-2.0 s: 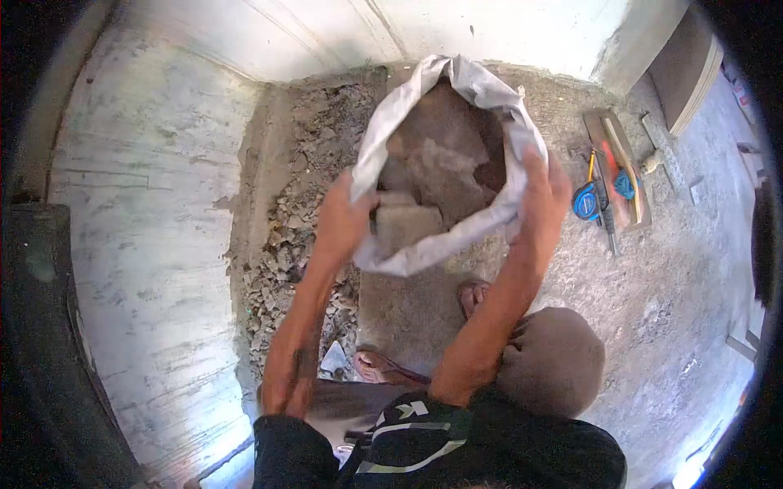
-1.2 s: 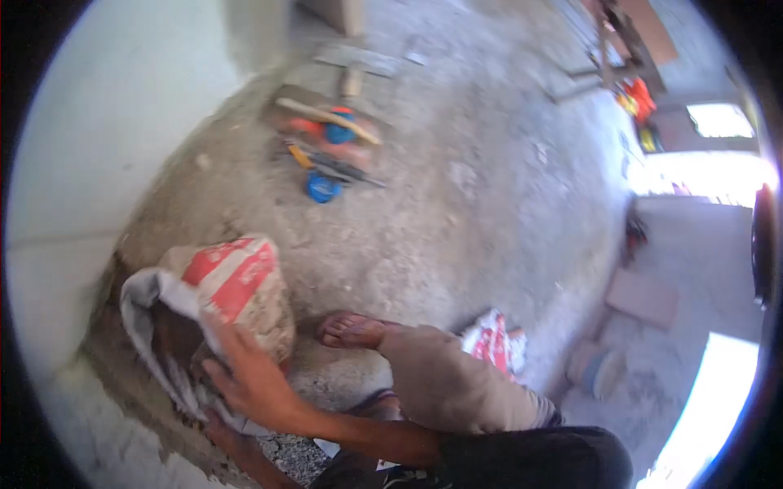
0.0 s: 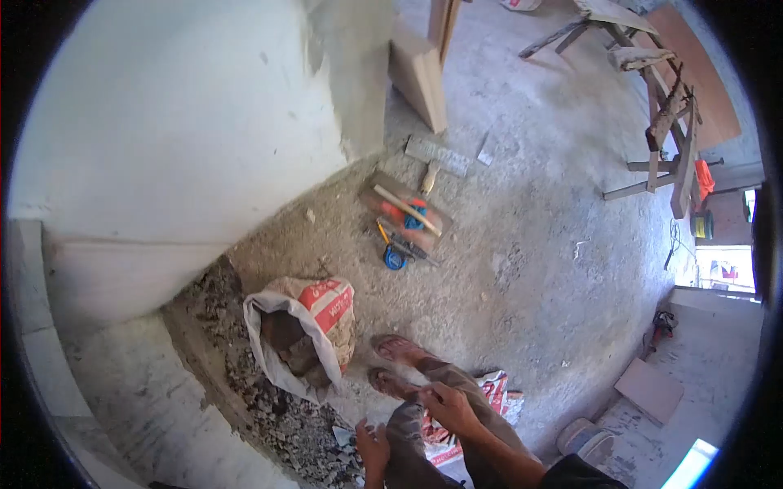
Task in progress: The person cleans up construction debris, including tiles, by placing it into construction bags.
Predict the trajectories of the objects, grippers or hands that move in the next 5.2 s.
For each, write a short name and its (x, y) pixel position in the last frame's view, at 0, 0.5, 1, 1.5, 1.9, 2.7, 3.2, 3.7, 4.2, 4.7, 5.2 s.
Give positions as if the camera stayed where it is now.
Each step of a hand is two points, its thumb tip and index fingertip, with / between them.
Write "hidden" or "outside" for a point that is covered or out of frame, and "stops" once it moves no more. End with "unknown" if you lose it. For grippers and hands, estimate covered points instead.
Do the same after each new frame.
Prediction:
white and red cement sack of rubble: (300, 334) (300, 334) (300, 334) (300, 334) (300, 334) (300, 334) (300, 334) (300, 334) (296, 329) (320, 332) (421, 335)
left hand: (383, 427)/(368, 422) (454, 451)/(423, 432) (473, 425)/(452, 400) (445, 421)/(411, 390) (414, 424)/(374, 398) (404, 429)/(370, 409) (402, 327)/(385, 324) (326, 373)/(319, 380) (279, 386)/(269, 376) (302, 386)/(292, 384) (372, 381)/(363, 374)
right hand: (427, 392)/(429, 388) (533, 381)/(545, 346) (530, 372)/(537, 351) (507, 371)/(516, 351) (481, 387)/(491, 367) (473, 355)/(479, 345) (437, 216)/(438, 205) (386, 321)/(388, 310) (329, 334)/(347, 313) (357, 327)/(352, 305) (512, 354)/(501, 322)

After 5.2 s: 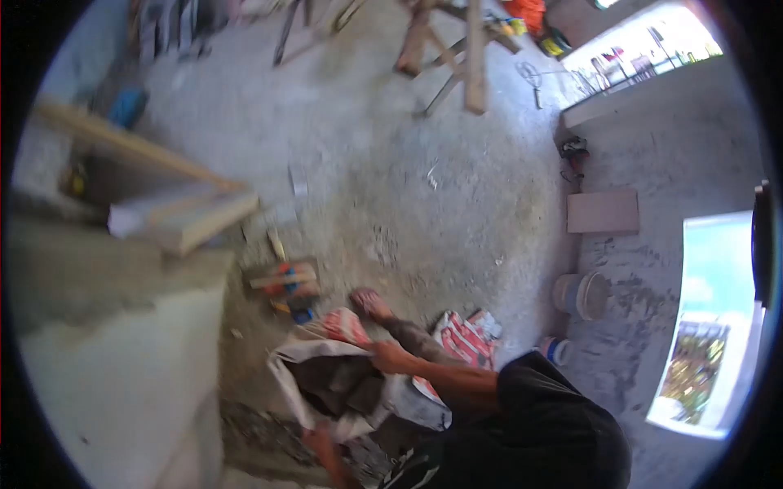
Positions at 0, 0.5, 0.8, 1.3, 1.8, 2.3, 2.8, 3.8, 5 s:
white and red cement sack of rubble: (330, 377) (515, 270) (555, 247) (601, 192) (600, 137) (611, 102) (613, 101) (604, 93) (585, 118)
left hand: (322, 421)/(319, 419) (530, 250)/(519, 243) (577, 198)/(569, 191) (627, 139)/(624, 140) (613, 93)/(609, 94) (630, 67)/(629, 67) (637, 69)/(636, 71) (619, 70)/(621, 72) (607, 84)/(610, 89)
right hand: (378, 360)/(358, 346) (583, 304)/(576, 296) (611, 291)/(600, 286) (647, 215)/(642, 218) (644, 148)/(640, 148) (636, 117)/(633, 119) (643, 122)/(640, 123) (633, 117)/(633, 119) (618, 114)/(620, 119)

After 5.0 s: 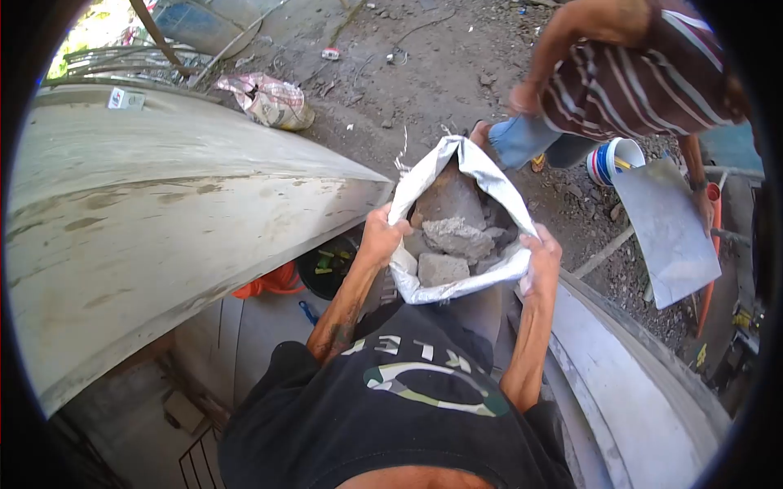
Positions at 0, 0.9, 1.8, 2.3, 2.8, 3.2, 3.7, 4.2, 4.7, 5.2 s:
white and red cement sack of rubble: (458, 222) (443, 234) (490, 213) (637, 229) (706, 242) stops
left hand: (408, 227)/(413, 211) (429, 249)/(435, 231) (529, 199)/(529, 188) (681, 202)/(681, 200) (713, 190)/(712, 190) (690, 225)/(688, 223) (694, 309)/(693, 310) (577, 379)/(576, 378) (583, 398)/(580, 396) (643, 353)/(639, 345)
right hand: (524, 239)/(524, 221) (533, 259)/(534, 245) (568, 227)/(565, 219) (700, 254)/(701, 248) (721, 259)/(720, 267) (622, 251)/(613, 249) (619, 266)/(613, 263) (559, 352)/(558, 352) (483, 399)/(478, 394) (555, 366)/(546, 372)

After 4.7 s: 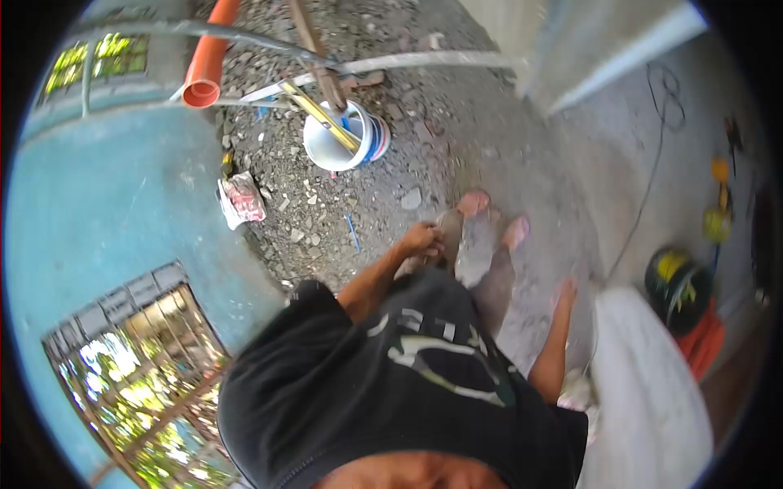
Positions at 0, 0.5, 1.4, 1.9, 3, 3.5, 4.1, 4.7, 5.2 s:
white bucket with yellow spirit level and tools: (344, 136) (344, 136) (357, 191) (497, 243) (741, 202) hidden hidden hidden hidden
left hand: (440, 231)/(444, 235) (339, 182)/(345, 188) (351, 228)/(349, 224) (459, 277)/(459, 265) (736, 176)/(726, 173) unknown
right hand: (567, 275)/(568, 276) (465, 276)/(479, 268) (398, 261)/(411, 256) (498, 295)/(505, 295) (756, 267)/(749, 266) unknown

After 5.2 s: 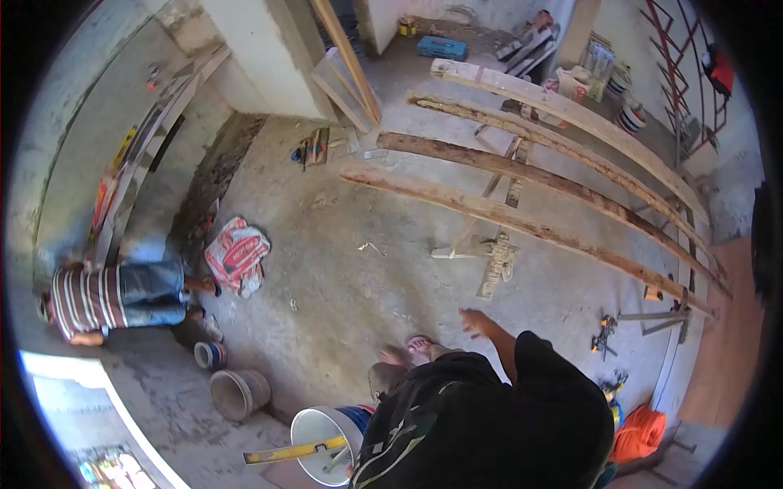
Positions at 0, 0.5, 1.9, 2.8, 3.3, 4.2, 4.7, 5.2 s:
white bucket with yellow spirit level and tools: (330, 444) (242, 312) (286, 104) (379, 23) outside outside (569, 3) (621, 42)
left hand: (356, 456)/(351, 456) (259, 344)/(250, 343) (263, 111)/(264, 115) (354, 27)/(353, 30) (388, 1)/outside outside outside outside
right hand: (459, 311)/(461, 316) (393, 360)/(394, 360) (284, 220)/(285, 223) outside outside outside (555, 5)/(556, 10) (614, 39)/(615, 45)

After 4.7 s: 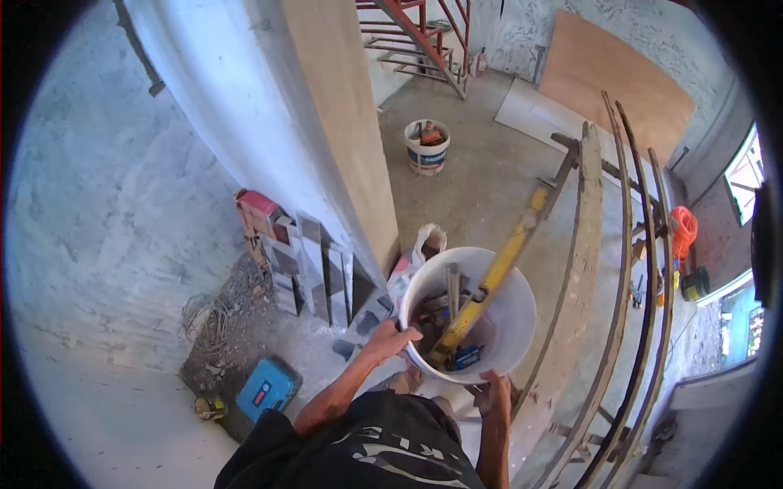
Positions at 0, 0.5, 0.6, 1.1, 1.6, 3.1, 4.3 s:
white bucket with yellow spirit level and tools: (467, 315) (509, 202) (500, 192) (441, 180) (415, 175) hidden hidden
left hand: (418, 334)/(415, 336) (332, 177)/(312, 173) (333, 193)/(311, 194) (351, 224)/(334, 237) (378, 218)/(365, 234) (467, 368)/(469, 363) outside
right hand: (490, 374)/(490, 367) (535, 234)/(533, 235) (527, 216)/(525, 218) (464, 191)/(464, 190) (433, 183)/(434, 184) (362, 103)/(365, 79) outside

